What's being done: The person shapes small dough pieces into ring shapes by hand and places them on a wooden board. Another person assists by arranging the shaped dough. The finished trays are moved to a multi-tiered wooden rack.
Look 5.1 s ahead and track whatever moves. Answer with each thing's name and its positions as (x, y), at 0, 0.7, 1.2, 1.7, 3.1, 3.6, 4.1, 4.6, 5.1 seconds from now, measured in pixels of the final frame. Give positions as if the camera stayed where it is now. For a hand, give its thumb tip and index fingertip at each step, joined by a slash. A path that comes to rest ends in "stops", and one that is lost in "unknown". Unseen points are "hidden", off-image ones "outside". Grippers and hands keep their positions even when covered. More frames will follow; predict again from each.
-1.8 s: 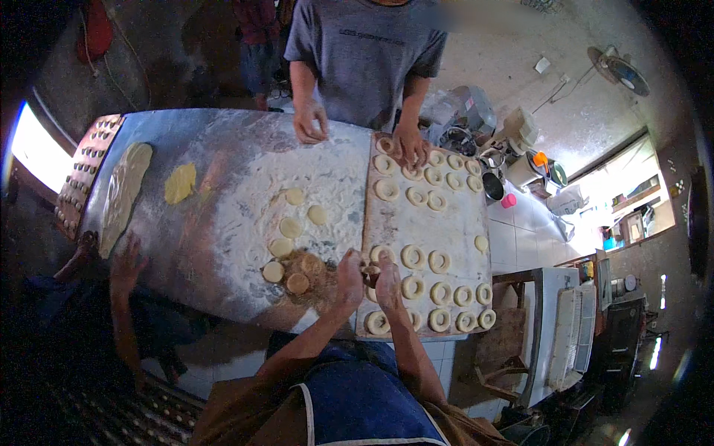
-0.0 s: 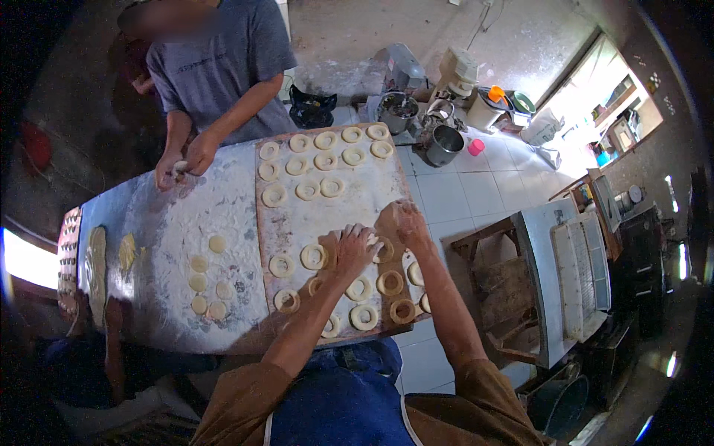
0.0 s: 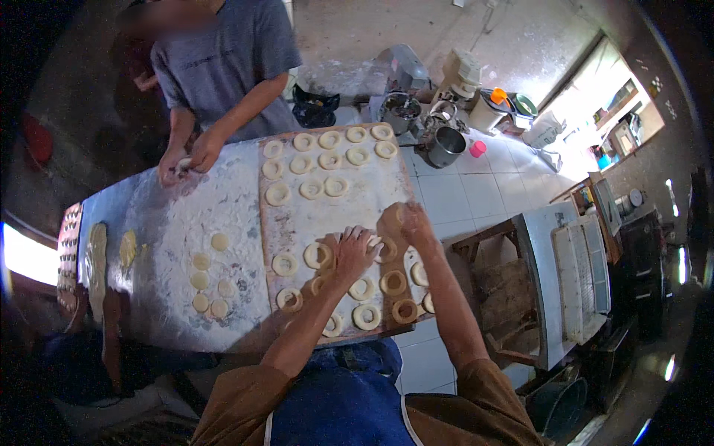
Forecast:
small round dough piece: (406, 215) (303, 258) (217, 292) (221, 290) (378, 266) (417, 236) (411, 236) stops
left hand: (380, 244)/(374, 235) (234, 299)/(232, 296) (228, 289)/(229, 282) (215, 289)/(219, 282) (367, 243)/(371, 249) (401, 220)/(396, 224) (396, 242)/(391, 230) (240, 290)/(232, 284) (223, 298)/(224, 292)
right hand: (398, 221)/(396, 209) (255, 265)/(252, 255) (229, 293)/(236, 271) (250, 263)/(248, 277) (376, 261)/(377, 269) (411, 245)/(423, 235) (418, 252)/(425, 239) (316, 285)/(313, 275) (230, 299)/(230, 278)

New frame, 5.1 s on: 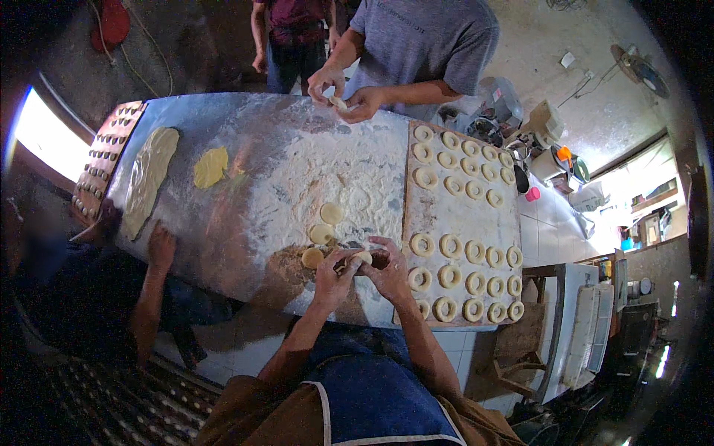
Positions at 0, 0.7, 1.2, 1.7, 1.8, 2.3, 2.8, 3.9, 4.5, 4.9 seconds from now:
floured round dough piece: (360, 258) (384, 265) (412, 257) (436, 248) (443, 252) (428, 205) (423, 210) stops
small round dough piece: (331, 212) (331, 212) (331, 212) (331, 212) (331, 212) (331, 212) (331, 212) (364, 257) (383, 254) (408, 255)
left hand: (360, 261)/(360, 255) (384, 253)/(380, 254) (389, 244)/(402, 239) (415, 233)/(421, 235) (419, 231)/(426, 235) (407, 191)/(402, 200) (391, 210)/(378, 202) (355, 260)/(356, 240) (362, 233)/(373, 243) (390, 234)/(396, 238)
right hand: (362, 264)/(368, 242) (392, 248)/(385, 265) (425, 243)/(409, 260) (449, 236)/(437, 253) (446, 238)/(440, 254) (433, 217)/(439, 200) (437, 262)/(443, 246) (368, 255)/(367, 238) (403, 238)/(385, 247) (415, 243)/(400, 256)

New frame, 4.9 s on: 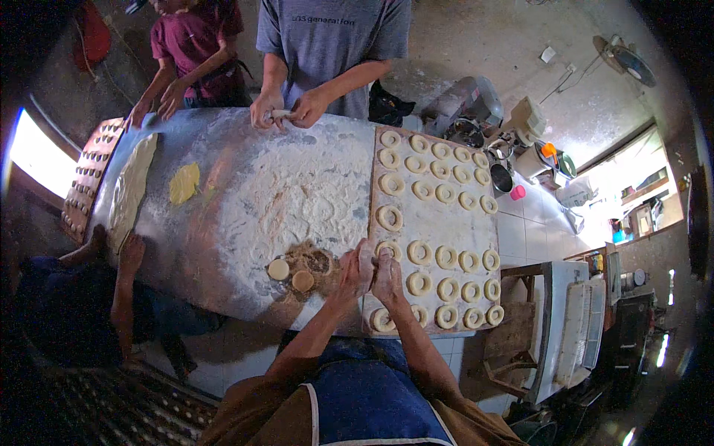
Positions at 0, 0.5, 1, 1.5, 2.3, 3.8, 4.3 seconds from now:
small round dough piece: (374, 263) (405, 257) (424, 224) stops
small round dough piece: (302, 280) (302, 280) (302, 280) (301, 278) (307, 272) (386, 271) (439, 255)
left hand: (354, 243)/(362, 247) (381, 231)/(391, 229) (411, 214)/(404, 207) (329, 270)/(319, 262) (307, 276)/(305, 270) (366, 255)/(380, 251) (428, 236)/(434, 239)
right hand: (379, 251)/(366, 265) (427, 239)/(404, 253) (422, 232)/(428, 221) (426, 234)/(437, 216) (312, 278)/(314, 259) (404, 263)/(390, 278) (451, 249)/(441, 261)

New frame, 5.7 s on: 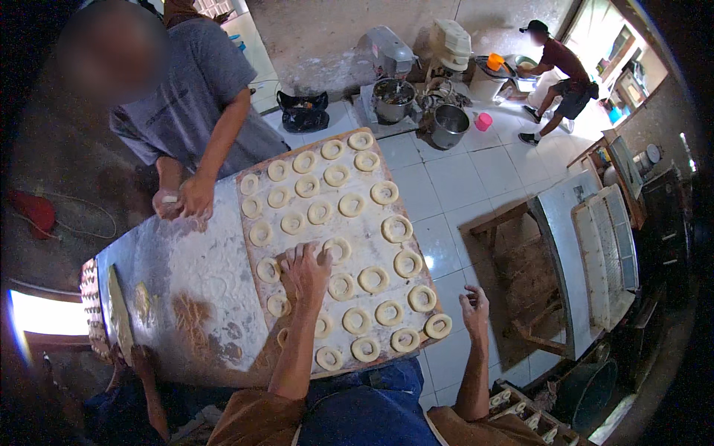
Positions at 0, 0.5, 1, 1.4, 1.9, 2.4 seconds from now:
left hand: (332, 253)/(319, 245) (327, 248)/(313, 238) (285, 322)/(278, 316) (269, 355)/(264, 350) (272, 391)/(269, 390) (280, 375)/(272, 369)
right hand: (462, 297)/(466, 287) (455, 305)/(456, 298) (447, 325)/(452, 316) (447, 321)/(452, 311) (454, 282)/(449, 280) (427, 267)/(424, 256)

